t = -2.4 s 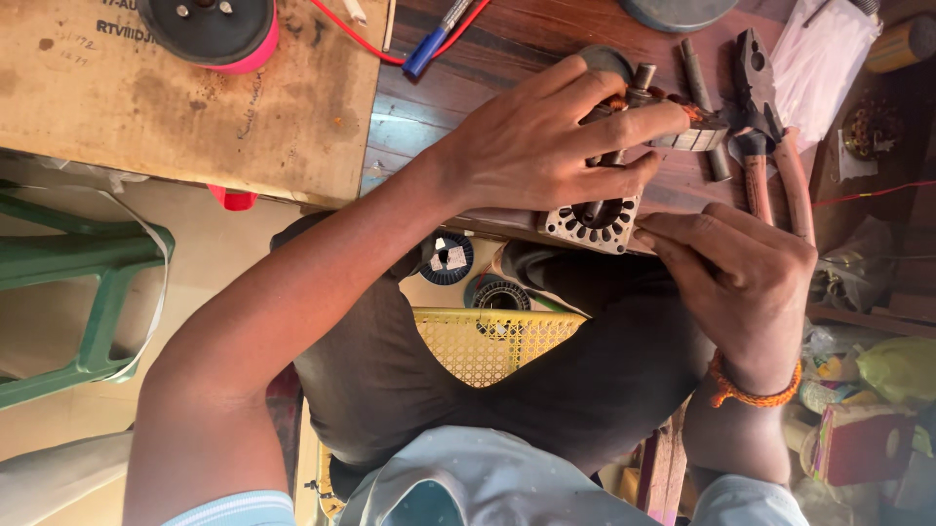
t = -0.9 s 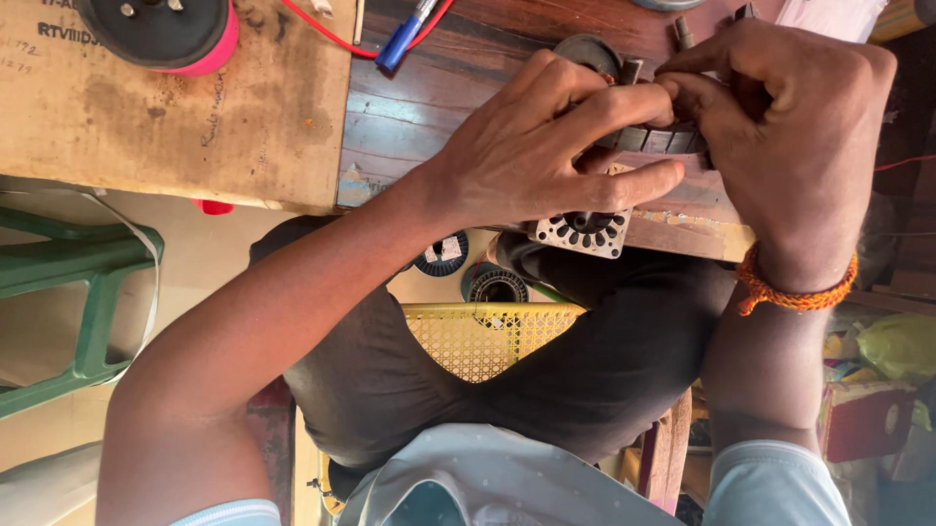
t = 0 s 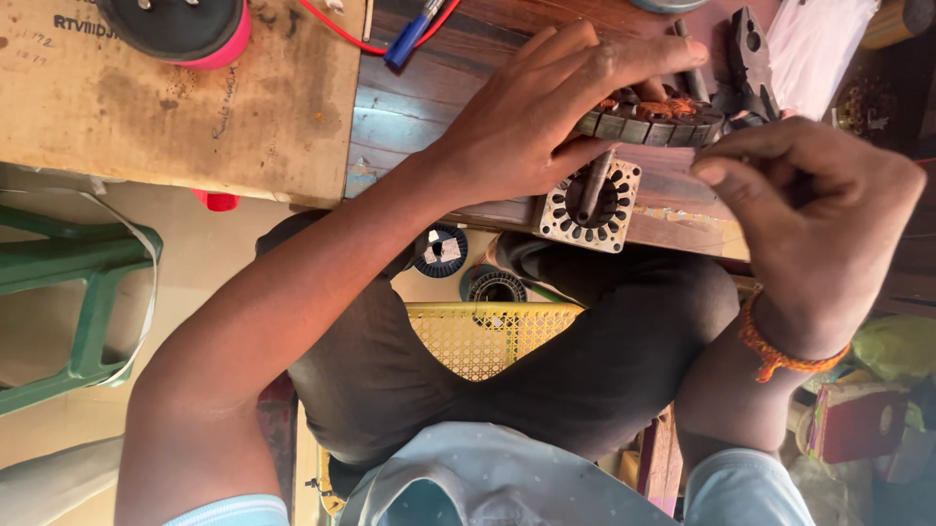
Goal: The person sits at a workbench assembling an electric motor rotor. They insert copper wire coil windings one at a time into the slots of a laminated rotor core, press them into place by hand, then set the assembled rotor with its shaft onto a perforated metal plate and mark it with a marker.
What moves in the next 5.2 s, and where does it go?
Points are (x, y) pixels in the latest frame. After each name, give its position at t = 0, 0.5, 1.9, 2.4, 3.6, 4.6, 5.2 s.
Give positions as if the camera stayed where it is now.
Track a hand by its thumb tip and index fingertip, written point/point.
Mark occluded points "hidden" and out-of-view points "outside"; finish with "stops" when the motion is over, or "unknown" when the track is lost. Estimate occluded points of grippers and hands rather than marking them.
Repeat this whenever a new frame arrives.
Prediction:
copper-wound rotor core with shaft: (632, 123) (628, 112) (622, 94) (620, 89) (629, 87) (638, 103) (624, 93)
left hand: (608, 148)/(664, 62) (607, 143)/(685, 130) (598, 143)/(580, 146) (592, 144)/(595, 139) (629, 152)/(658, 150) (612, 132)/(693, 43) (607, 147)/(613, 138)
right hand: (703, 164)/(720, 153) (623, 183)/(638, 177) (670, 158)/(684, 162) (682, 83)/(696, 75) (731, 23)/(745, 22) (645, 173)/(656, 156) (618, 215)/(628, 182)

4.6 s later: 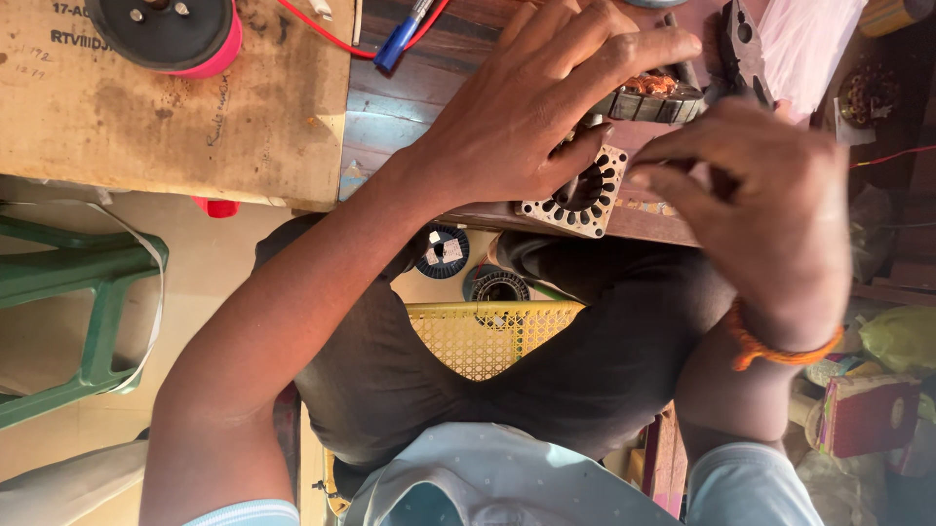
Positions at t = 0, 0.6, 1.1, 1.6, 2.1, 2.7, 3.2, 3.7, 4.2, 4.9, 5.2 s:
copper-wound rotor core with shaft: (626, 99) (612, 90) (612, 88) (612, 87) (610, 89) (624, 94) (607, 96) (612, 96) (614, 98) (612, 95) (608, 93)
left hand: (602, 129)/(676, 39) (598, 144)/(603, 135) (609, 141)/(645, 103) (605, 126)/(620, 103) (605, 126)/(608, 111) (573, 153)/(568, 138) (590, 156)/(597, 146) (578, 150)/(551, 152) (577, 155)/(627, 139) (592, 141)/(591, 125) (595, 118)/(605, 101)
right hand: (635, 169)/(645, 152) (611, 212)/(620, 179) (632, 221)/(633, 191) (696, 102)/(700, 72) (703, 67)/(685, 49) (739, 53)/(726, 36) (689, 113)/(705, 107) (656, 154)/(665, 140) (634, 169)/(636, 157) (671, 185)/(684, 176) (681, 89)/(692, 72)

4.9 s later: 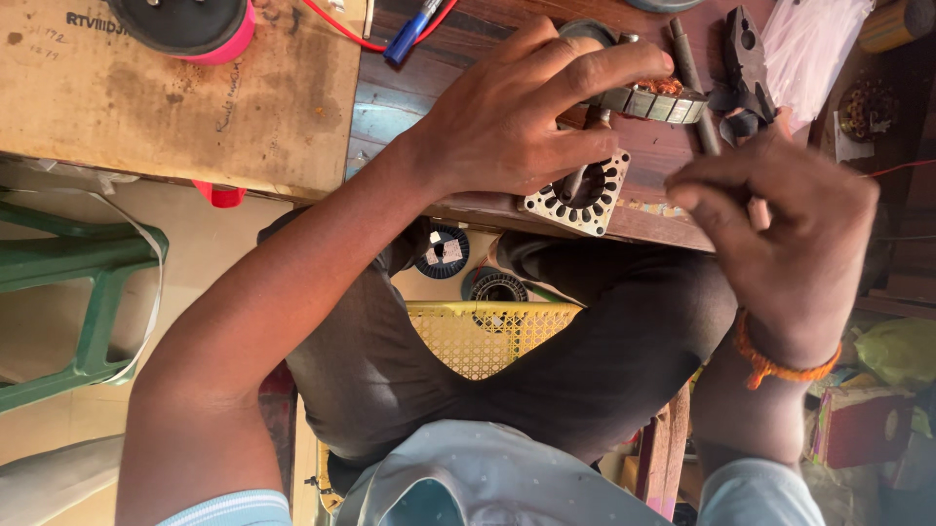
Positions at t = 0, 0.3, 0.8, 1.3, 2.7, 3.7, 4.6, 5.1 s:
left hand: (599, 142)/(598, 125) (603, 119)/(613, 103) (602, 119)/(663, 102) (594, 159)/(659, 93) (586, 157)/(653, 49) (583, 127)/(579, 130) (617, 177)/(627, 160) (611, 184)/(615, 179)
right hand: (675, 187)/(688, 178) (688, 93)/(699, 76) (677, 66)/(675, 56) (698, 49)/(704, 35) (652, 187)/(670, 148) (677, 186)/(673, 199) (611, 206)/(598, 210) (619, 227)/(619, 235)

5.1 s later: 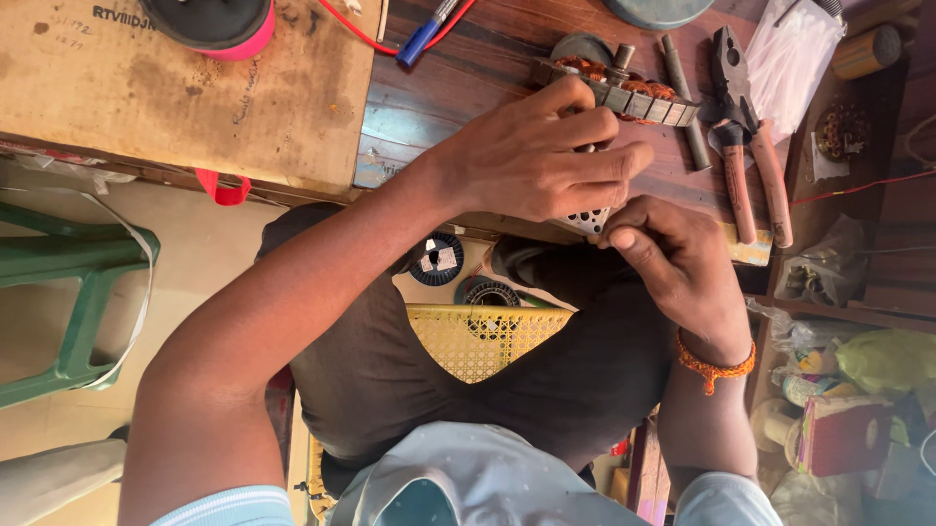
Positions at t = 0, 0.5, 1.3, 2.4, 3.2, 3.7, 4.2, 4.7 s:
left hand: (608, 188)/(613, 182) (603, 190)/(592, 186) (612, 181)/(593, 173) (618, 135)/(696, 96) (595, 128)/(644, 82) (600, 136)/(657, 57) (592, 124)/(635, 79) (590, 159)/(624, 139)
right hand: (615, 230)/(614, 239) (620, 249)/(617, 251) (678, 66)/(677, 63) (768, 37)/(777, 46) (636, 198)/(632, 183) (682, 164)/(691, 150) (655, 202)/(657, 187) (617, 219)/(615, 204)

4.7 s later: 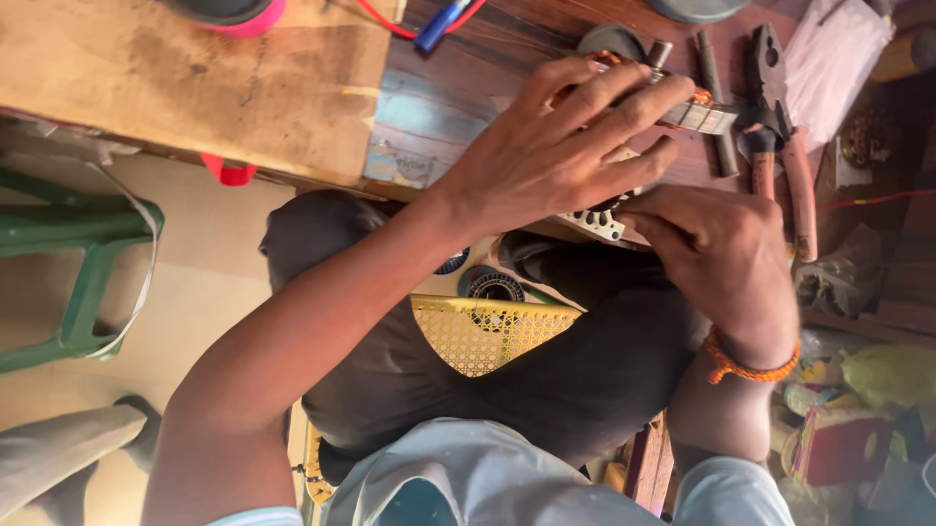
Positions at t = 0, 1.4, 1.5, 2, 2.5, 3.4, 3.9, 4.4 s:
left hand: (612, 156)/(651, 137) (618, 158)/(649, 151) (627, 154)/(685, 152) (598, 115)/(684, 65) (611, 120)/(652, 67) (619, 148)/(610, 146) (626, 143)/(600, 139) (621, 135)/(604, 137)
right hand: (635, 220)/(634, 204) (719, 30)/(740, 48) (736, 31)/(753, 47) (733, 166)/(737, 150) (699, 154)/(712, 139) (660, 193)/(666, 183) (694, 64)/(714, 69) (705, 19)/(733, 32)

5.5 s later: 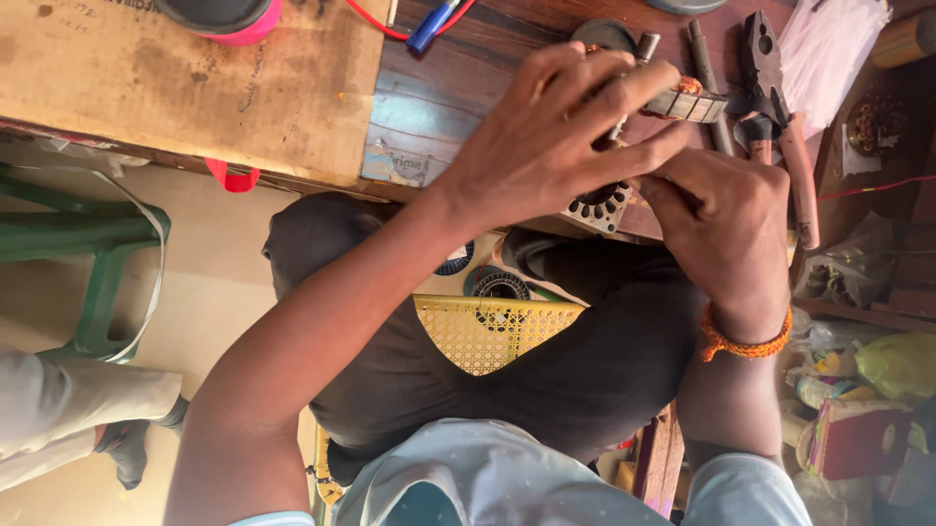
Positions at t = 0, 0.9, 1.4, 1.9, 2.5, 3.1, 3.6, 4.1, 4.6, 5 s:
left hand: (619, 152)/(659, 132) (607, 131)/(590, 137) (602, 135)/(593, 134) (619, 120)/(700, 87) (603, 127)/(687, 58) (608, 154)/(625, 144) (624, 174)/(611, 162) (620, 181)/(664, 174) (631, 179)/(653, 126) (621, 154)/(620, 76)
right hand: (634, 174)/(650, 173) (688, 54)/(689, 40) (662, 21)/(695, 38) (813, 17)/(807, 20) (641, 191)/(641, 178) (622, 215)/(614, 203) (632, 239)/(632, 226) (608, 256)/(606, 241) (721, 99)/(726, 93) (693, 35)/(692, 31)

